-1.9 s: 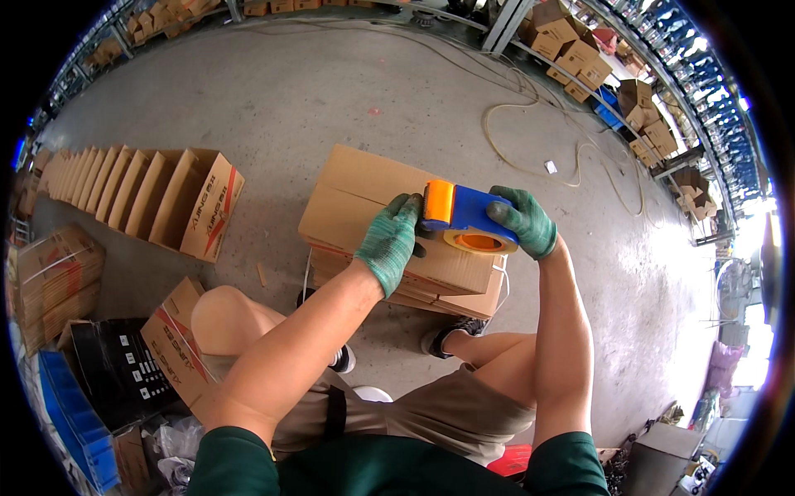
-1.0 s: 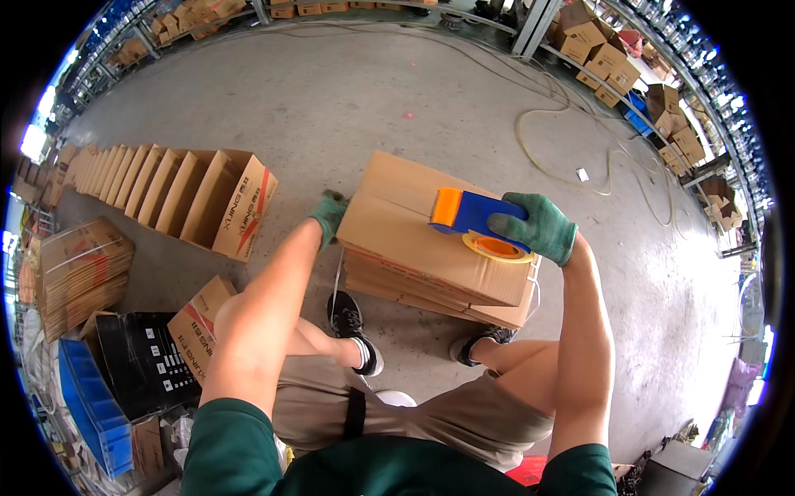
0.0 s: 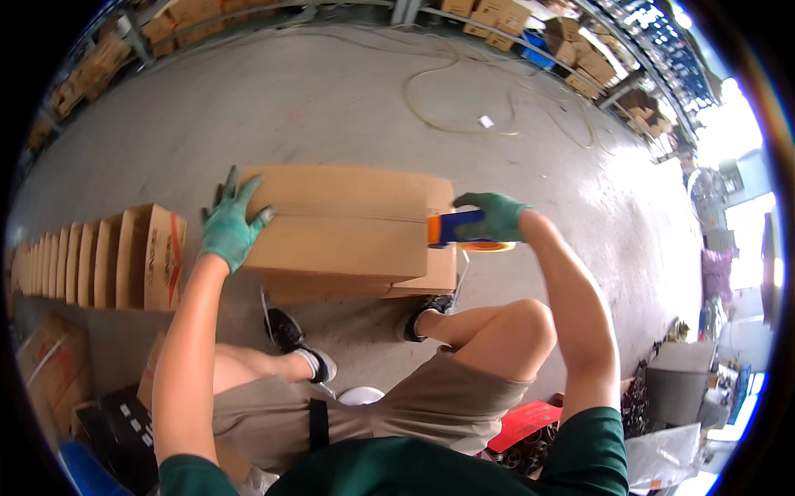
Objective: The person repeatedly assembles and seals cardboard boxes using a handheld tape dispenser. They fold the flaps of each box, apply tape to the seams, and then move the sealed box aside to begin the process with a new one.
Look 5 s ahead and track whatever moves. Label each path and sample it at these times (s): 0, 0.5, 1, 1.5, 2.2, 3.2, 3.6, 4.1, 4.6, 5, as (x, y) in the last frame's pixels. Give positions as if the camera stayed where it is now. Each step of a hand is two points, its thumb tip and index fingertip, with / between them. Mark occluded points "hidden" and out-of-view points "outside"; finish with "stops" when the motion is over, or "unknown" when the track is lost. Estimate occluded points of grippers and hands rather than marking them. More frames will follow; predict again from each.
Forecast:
blue and orange tape dispenser: (462, 229) (443, 223) (427, 217) (427, 217) (427, 217) (422, 224) (428, 224) (437, 200) (412, 203) (402, 210)
brown cardboard box: (338, 223) (335, 223) (334, 226) (326, 226) (216, 197) (182, 260) stops
left hand: (269, 212)/(263, 178) (427, 247)/(420, 233) (329, 205)/(337, 165) (232, 202)/(231, 204) (151, 280)/(159, 279) (242, 237)/(246, 224) (283, 252)/(267, 223) (333, 229)/(334, 216) (339, 227)/(334, 224) (330, 220)/(328, 214)
right hand: (462, 233)/(459, 210) (432, 267)/(433, 254) (407, 234)/(413, 233) (401, 241)/(399, 220) (349, 208)/(323, 157) (420, 263)/(416, 239) (420, 256)/(413, 245) (451, 196)/(441, 187) (413, 216)/(416, 195) (403, 226)/(402, 203)

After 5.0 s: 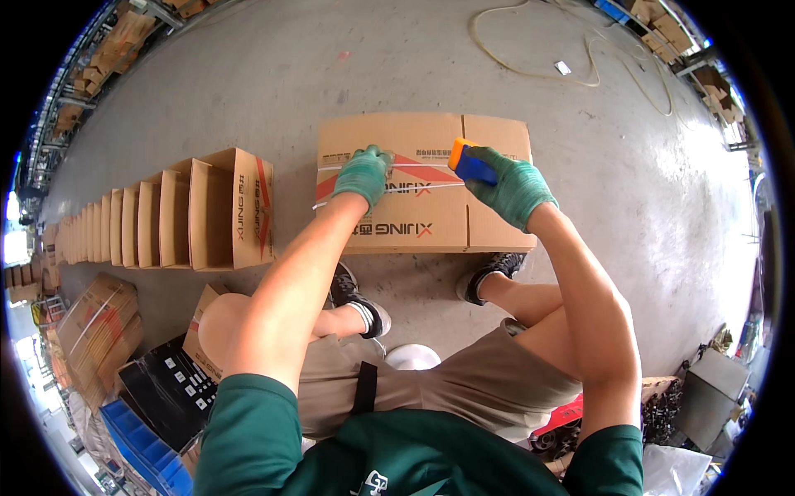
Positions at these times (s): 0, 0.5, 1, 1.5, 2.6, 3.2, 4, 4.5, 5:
blue and orange tape dispenser: (473, 164) (473, 168) (517, 172) (520, 169) (511, 130) (604, 127) (562, 155) (558, 147) (593, 120)
bundle of flattened cardboard boxes: (202, 329) (202, 329) (249, 352) (250, 350) (93, 352) (442, 151) (422, 182) (425, 181) (449, 173)
white plastic strap: hidden (224, 371) (243, 356) (243, 354) (76, 419) (514, 131) (458, 175) (461, 180) (508, 160)
left hand: (389, 167)/(387, 160) (171, 220)/(175, 203) (267, 363)/(261, 369) (262, 359)/(263, 361) unknown
right hand: (474, 183)/(474, 155) (473, 183)/(468, 155) (514, 187)/(509, 161) (521, 187)/(513, 157) (515, 150)/(519, 114) (607, 138)/(611, 119) (557, 174)/(558, 153) (555, 167)/(555, 147) (591, 144)/(595, 123)

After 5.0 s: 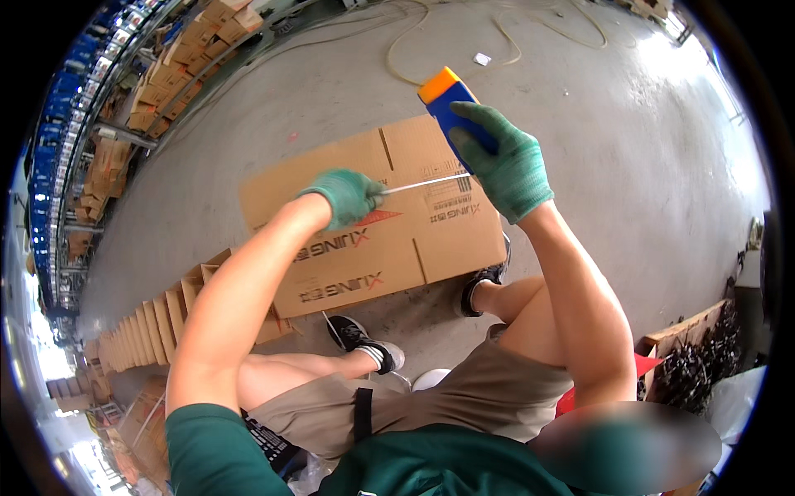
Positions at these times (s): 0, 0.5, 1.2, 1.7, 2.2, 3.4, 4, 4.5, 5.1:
blue and orange tape dispenser: (453, 114) (405, 183) (361, 207) (361, 219) (418, 200) (421, 197) (424, 216) (443, 227) (443, 227)
bundle of flattened cardboard boxes: (376, 217) (361, 229) (333, 261) stops
brown cardboard box: hidden hidden hidden hidden (361, 220) (353, 217) (273, 204) (254, 225) (256, 211)
white plastic strap: (410, 187) (369, 204) (307, 235) (264, 241) (236, 304) hidden (215, 320) stops
left hand: (375, 203)/(381, 191) (358, 210)/(359, 215) (358, 206)/(365, 213) (297, 200)/(311, 201) (279, 251)/(280, 238) (263, 217)/(261, 207) (189, 259)/(178, 242) (198, 261)/(181, 240) (207, 263)/(204, 252)
right hand: (458, 137)/(458, 115) (433, 191)/(423, 156) (372, 193)/(374, 175) (393, 229)/(378, 204) (427, 239)/(401, 210) (422, 228)/(405, 204) (434, 191)/(436, 178) (345, 173)/(303, 151) (376, 129)/(339, 114)

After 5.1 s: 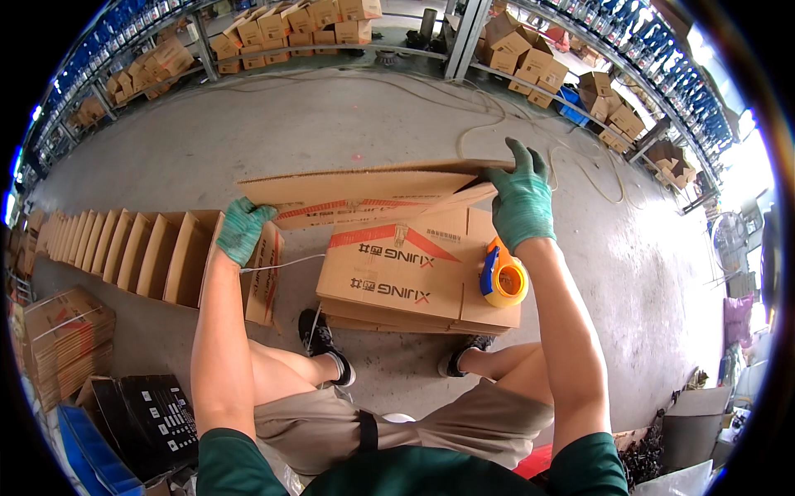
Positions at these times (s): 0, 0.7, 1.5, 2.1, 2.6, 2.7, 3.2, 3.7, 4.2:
brown cardboard box: (373, 196) (383, 189) (375, 207) (375, 191) (408, 210) (407, 213) (413, 212) (411, 236) (410, 231)
left hand: (274, 209)/(278, 197) (276, 202)/(278, 184) (264, 180)/(269, 170) (262, 180)/(243, 188) (288, 172)/(282, 156) (302, 167)/(297, 155) (313, 214)/(312, 207) (342, 210)/(320, 157) (323, 198)/(336, 178)
right hand: (507, 198)/(492, 174) (508, 174)/(499, 165) (486, 211)/(478, 200) (491, 237)/(480, 234) (496, 218)/(476, 200) (487, 222)/(470, 204) (493, 205)/(477, 195) (493, 199)/(486, 188) (485, 216)/(486, 192)

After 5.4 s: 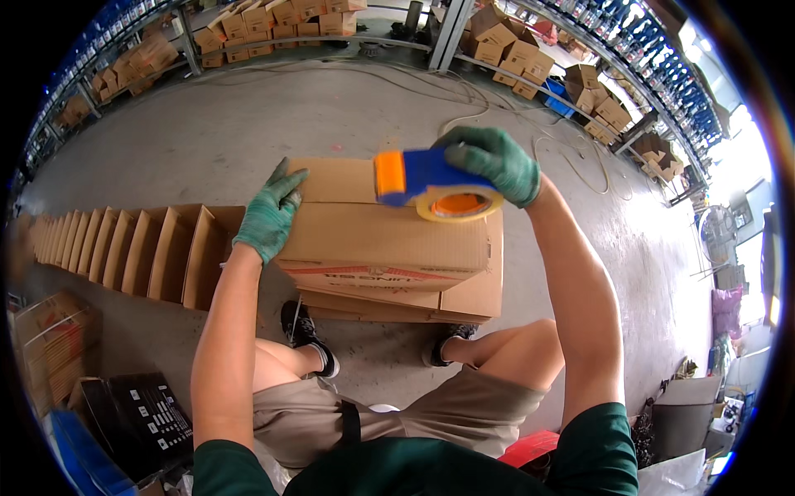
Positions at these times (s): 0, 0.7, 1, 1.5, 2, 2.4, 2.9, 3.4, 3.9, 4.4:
blue and orange tape dispenser: (437, 184) (444, 193) (445, 192) (410, 190) (418, 191) (481, 194) (525, 221) (511, 227) (504, 237) (497, 247)
brown cardboard box: (379, 226) (356, 228) (356, 228) (356, 228) (356, 228) (370, 225) (397, 220) (386, 223) (386, 219) (399, 219)
left hand: (295, 195)/(307, 173) (374, 181)/(403, 197) (385, 182)/(406, 187) (241, 190)/(253, 194) (283, 186)/(280, 172) (307, 183)/(312, 178) (318, 202)/(309, 179) (482, 240)/(489, 225) (482, 238)/(479, 229) (495, 237)/(481, 229)
right hand: (456, 155)/(442, 154) (463, 167)/(461, 180) (463, 171)/(456, 180) (427, 182)/(438, 179) (424, 184)/(438, 180) (500, 191)/(499, 182) (529, 222)/(526, 205) (510, 246)/(503, 221) (507, 257)/(498, 229) (469, 258)/(467, 247)

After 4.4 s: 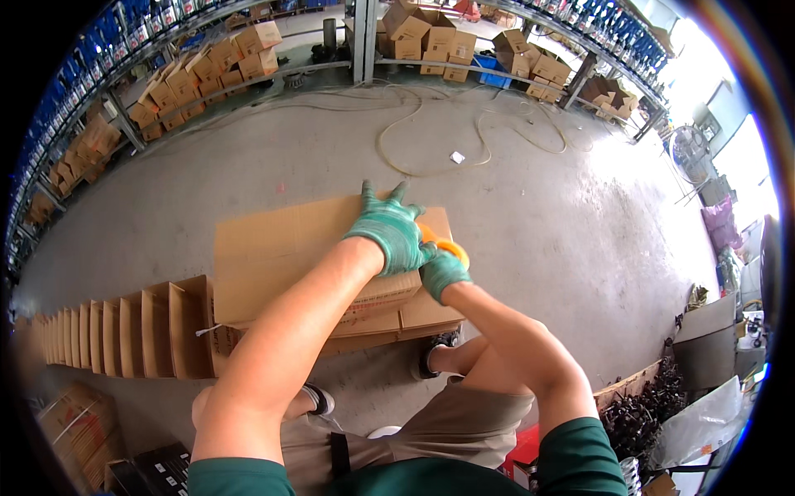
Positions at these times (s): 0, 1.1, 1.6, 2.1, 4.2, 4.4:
blue and orange tape dispenser: (442, 248) (415, 277) (415, 277) (415, 277) (421, 247) (421, 249)
brown cardboard box: (195, 326) (195, 326) (195, 326) (179, 330) (141, 344) (141, 344)
brown cardboard box: (311, 263) (281, 232) (301, 241) (326, 266) (179, 333) (179, 333)
left hand: (422, 246)/(409, 240) (139, 262)/(175, 256) (239, 361)/(236, 342) (213, 332)/(205, 328) (259, 297)/(259, 289) (257, 282)/(251, 278)
right hand: (416, 267)/(412, 257) (428, 225)/(399, 211) (412, 235)/(404, 212) (451, 216)/(445, 202) (403, 265)/(416, 269) (401, 263)/(412, 273)

